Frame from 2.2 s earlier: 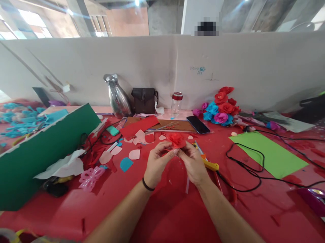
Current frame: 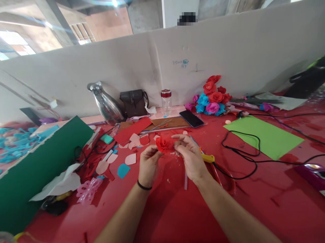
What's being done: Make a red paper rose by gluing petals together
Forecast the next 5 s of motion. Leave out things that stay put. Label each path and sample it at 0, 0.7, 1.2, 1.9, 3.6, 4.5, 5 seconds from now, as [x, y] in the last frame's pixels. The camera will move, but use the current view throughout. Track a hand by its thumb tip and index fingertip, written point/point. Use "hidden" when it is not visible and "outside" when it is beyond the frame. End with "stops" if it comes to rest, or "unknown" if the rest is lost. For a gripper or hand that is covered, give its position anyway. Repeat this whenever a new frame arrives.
red paper rose: [165, 144] [166, 145] [166, 145] [164, 138] [159, 137] stops
yellow hot glue gun: [204, 157] [204, 157] [204, 157] [204, 157] [196, 137] [179, 151] [179, 150]
left hand: [166, 151]/[162, 148] [167, 151]/[163, 149] [168, 152]/[164, 149] [163, 147]/[159, 145] [155, 147]/[158, 144] stops
right hand: [175, 146]/[173, 140] [176, 143]/[174, 147] [177, 140]/[175, 145] [173, 145]/[173, 147] [192, 150]/[192, 144] [175, 157]/[185, 164] [176, 156]/[185, 162]

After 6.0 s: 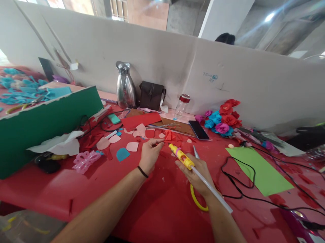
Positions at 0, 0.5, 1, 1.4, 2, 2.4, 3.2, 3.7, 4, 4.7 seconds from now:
red paper rose: [169, 136] [170, 137] [171, 137] [170, 137] [173, 136] [181, 142] [181, 141] [185, 146] [186, 148] [190, 153]
yellow hot glue gun: [182, 157] [184, 156] [187, 154] [194, 152] [177, 164] [181, 165] stops
left hand: [163, 143]/[165, 141] [162, 144]/[166, 142] [162, 145]/[168, 143] [162, 144]/[166, 142] [166, 143]/[168, 142] [179, 153]/[176, 151] [181, 153]/[178, 162] [182, 154]/[180, 155] [183, 154]/[178, 156] [185, 158]/[183, 160]
right hand: [179, 161]/[182, 166] [179, 161]/[182, 166] [181, 158]/[186, 171] [187, 155]/[190, 164] [183, 169]/[179, 161] [174, 156]/[172, 155] [178, 159]/[176, 164] [193, 150]/[186, 153] [195, 149]/[192, 152] [204, 147]/[201, 145]

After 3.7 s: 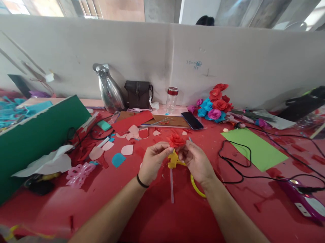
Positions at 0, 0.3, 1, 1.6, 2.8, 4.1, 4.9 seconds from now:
red paper rose: [176, 140] [178, 143] [183, 146] [164, 134] [165, 134] [163, 135] [186, 151]
yellow hot glue gun: [174, 160] [174, 160] [174, 160] [173, 158] [178, 147] [180, 148] [175, 166]
left hand: [174, 149]/[173, 150] [176, 149]/[172, 152] [179, 152]/[177, 155] [160, 142]/[162, 143] [157, 143]/[161, 143] [156, 141]/[159, 143] [180, 158]/[178, 159]
right hand: [184, 143]/[179, 147] [187, 141]/[185, 145] [196, 137]/[193, 137] [187, 165]/[180, 154] [174, 154]/[177, 156] [175, 154]/[181, 157] [182, 152]/[180, 150]

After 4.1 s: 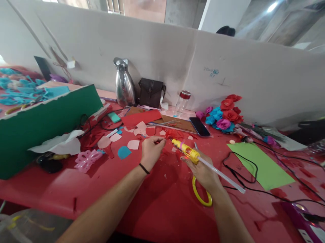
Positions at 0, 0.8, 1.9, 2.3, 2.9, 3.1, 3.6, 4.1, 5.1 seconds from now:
red paper rose: [172, 135] [195, 155] [196, 158] [185, 140] [187, 142] [187, 142] [186, 140] [184, 140] [177, 145]
yellow hot glue gun: [187, 151] [180, 168] stops
left hand: [164, 140]/[166, 142] [189, 160]/[186, 161] [189, 162]/[186, 164] [182, 150]/[178, 150] [184, 151]/[180, 150] [183, 149]/[179, 149] [183, 148]/[178, 149] [182, 148]/[177, 147] [181, 152]/[177, 146]
right hand: [182, 156]/[186, 160] [191, 155]/[189, 153] [193, 154]/[191, 154] [183, 152]/[183, 149] [183, 150]/[182, 151] [183, 152]/[186, 152] [186, 155]/[185, 151] [191, 151]/[190, 152] [195, 150]/[192, 159]

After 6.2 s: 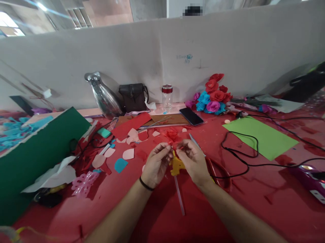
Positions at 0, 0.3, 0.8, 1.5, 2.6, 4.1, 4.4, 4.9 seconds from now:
red paper rose: [173, 136] [171, 150] [170, 157] [160, 138] [159, 134] [148, 134] [149, 129] [152, 131]
yellow hot glue gun: [176, 165] [176, 165] [176, 165] [176, 165] [176, 165] [174, 164] [175, 163] [184, 144]
left hand: [172, 148]/[169, 148] [173, 152]/[170, 149] [173, 153]/[172, 153] [169, 150]/[166, 149] [162, 143]/[159, 146] [160, 143]/[156, 146] [154, 139]/[151, 143] [154, 139]/[150, 142]
right hand: [176, 149]/[177, 148] [188, 138]/[182, 150] [179, 148]/[178, 153] [183, 144]/[181, 150] [174, 149]/[173, 156] [177, 159]/[172, 156] [187, 168]/[179, 163] [182, 150]/[182, 147]

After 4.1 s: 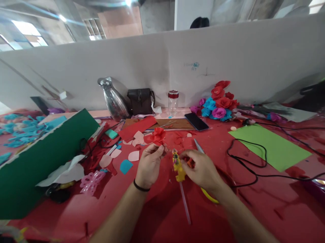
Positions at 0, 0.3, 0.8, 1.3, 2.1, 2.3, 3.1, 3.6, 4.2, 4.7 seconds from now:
red paper rose: [155, 137] [157, 132] [159, 134] [161, 134] [176, 140] [177, 140] [178, 139] [177, 140] [178, 144] [178, 145]
yellow hot glue gun: [179, 168] [180, 168] [190, 149] [191, 149] [179, 172] stops
left hand: [167, 147]/[163, 149] [161, 142]/[157, 147] [160, 142]/[156, 145] [162, 145]/[158, 146] [177, 151]/[172, 152] [178, 151]/[174, 153] [177, 150]/[175, 152] [179, 154]/[176, 153] [171, 152]/[168, 147] [172, 152]/[170, 160]
right hand: [183, 163]/[178, 160] [192, 174]/[184, 168] [188, 154]/[188, 152] [184, 157]/[189, 157] [175, 150]/[183, 144] [177, 149]/[184, 145] [185, 146]/[184, 147] [178, 150]/[177, 149] [179, 152]/[178, 150] [180, 154]/[179, 154]

